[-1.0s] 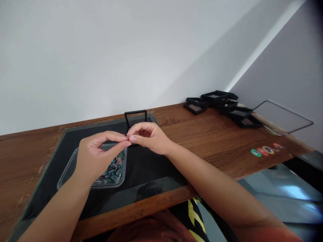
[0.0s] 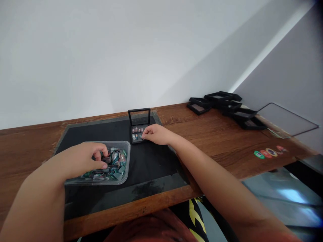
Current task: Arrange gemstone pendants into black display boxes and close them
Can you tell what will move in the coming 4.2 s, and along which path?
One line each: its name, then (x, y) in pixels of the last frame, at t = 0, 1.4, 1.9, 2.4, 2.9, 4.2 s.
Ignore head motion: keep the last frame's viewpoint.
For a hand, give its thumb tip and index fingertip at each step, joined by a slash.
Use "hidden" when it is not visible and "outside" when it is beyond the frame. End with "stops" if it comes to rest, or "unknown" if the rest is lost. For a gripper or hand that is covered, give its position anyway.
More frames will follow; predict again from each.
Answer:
mauve patterned gemstone pendant: hidden (111, 147) (117, 139) (123, 145) (128, 141) (134, 154)
left hand: (106, 165)/(105, 160) (112, 150)/(110, 151) (117, 146)/(110, 154) (122, 148)/(116, 153) (127, 143)/(121, 143) (137, 160)/(134, 148)
right hand: (142, 137)/(144, 140) (141, 137)/(142, 134) (130, 140)/(132, 140) (122, 150)/(126, 145) (127, 144)/(126, 143) (137, 162)/(132, 158)

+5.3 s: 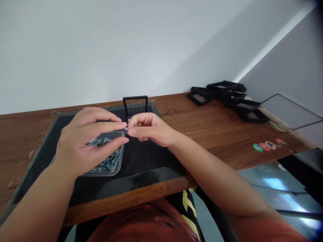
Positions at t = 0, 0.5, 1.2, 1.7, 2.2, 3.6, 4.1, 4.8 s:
mauve patterned gemstone pendant: (126, 129) (126, 131) (120, 119) (121, 122) (122, 124) (136, 126) stops
left hand: (123, 135)/(128, 129) (121, 134)/(123, 134) (117, 125)/(116, 126) (122, 128)/(119, 129) (120, 127)/(124, 127) (109, 153)/(108, 145) (106, 146)/(105, 146) (105, 141)/(105, 140)
right hand: (126, 132)/(130, 133) (125, 138)/(131, 133) (124, 122)/(123, 115) (122, 130)/(117, 117) (123, 129)/(114, 121) (136, 162)/(132, 155) (140, 149)/(136, 148) (140, 127)/(139, 123)

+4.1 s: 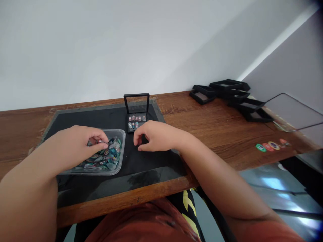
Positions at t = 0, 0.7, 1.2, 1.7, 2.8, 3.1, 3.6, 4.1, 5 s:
pale glossy gemstone pendant: hidden (106, 136) (106, 131) (115, 130) (119, 129) (120, 131) (126, 126) (135, 123) (145, 121)
left hand: (106, 145)/(105, 145) (105, 140)/(105, 138) (109, 133)/(106, 134) (119, 133)/(116, 133) (120, 137)/(117, 138) (122, 138)/(117, 138) (117, 136)/(112, 135) (113, 136)/(111, 134) (114, 135)/(110, 134)
right hand: (140, 148)/(137, 147) (140, 125)/(140, 121) (142, 126)/(142, 127) (125, 133)/(120, 123) (124, 132)/(119, 129) (123, 132)/(118, 131) (129, 126)/(131, 130) (134, 121)/(137, 126) (145, 118)/(146, 124)

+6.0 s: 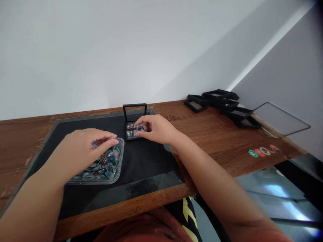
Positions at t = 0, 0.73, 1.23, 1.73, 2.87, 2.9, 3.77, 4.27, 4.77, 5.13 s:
pinkish glossy gemstone pendant: (114, 138) (114, 138) (116, 140) (119, 142) (142, 121) (141, 123) (140, 127) (143, 126) (140, 136) (140, 136)
left hand: (117, 140)/(115, 139) (117, 142)/(116, 140) (116, 140)/(118, 141) (123, 146)/(120, 147) unknown
right hand: (139, 133)/(137, 127) (139, 134)/(134, 128) (131, 134)/(128, 129) (123, 145)/(118, 145) (141, 119)/(141, 110) (140, 123)/(141, 110) (142, 126)/(145, 108) (147, 126)/(144, 111) (143, 130)/(143, 111) (142, 127)/(143, 111)

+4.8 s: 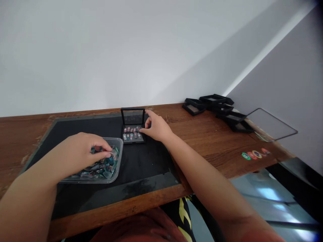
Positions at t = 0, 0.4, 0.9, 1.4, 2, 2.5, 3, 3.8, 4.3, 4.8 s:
black hinged display box: (133, 127) (133, 127) (134, 129) (131, 136) (133, 134) (134, 134) (132, 134) (138, 130) stops
left hand: (111, 153)/(109, 153) (111, 152)/(108, 153) (108, 153)/(109, 153) (107, 156)/(109, 154) (108, 155)/(108, 154) (108, 153)/(110, 150) (119, 143)/(115, 137) (133, 145)/(127, 131) (133, 140)/(128, 139) (132, 140)/(126, 136)
right hand: (141, 130)/(142, 112) (140, 128)/(142, 112) (144, 109)/(144, 116) (138, 126)/(141, 128) (142, 145)/(145, 144) (144, 142)/(145, 141) (142, 139)/(144, 138) (147, 131)/(148, 129) stops

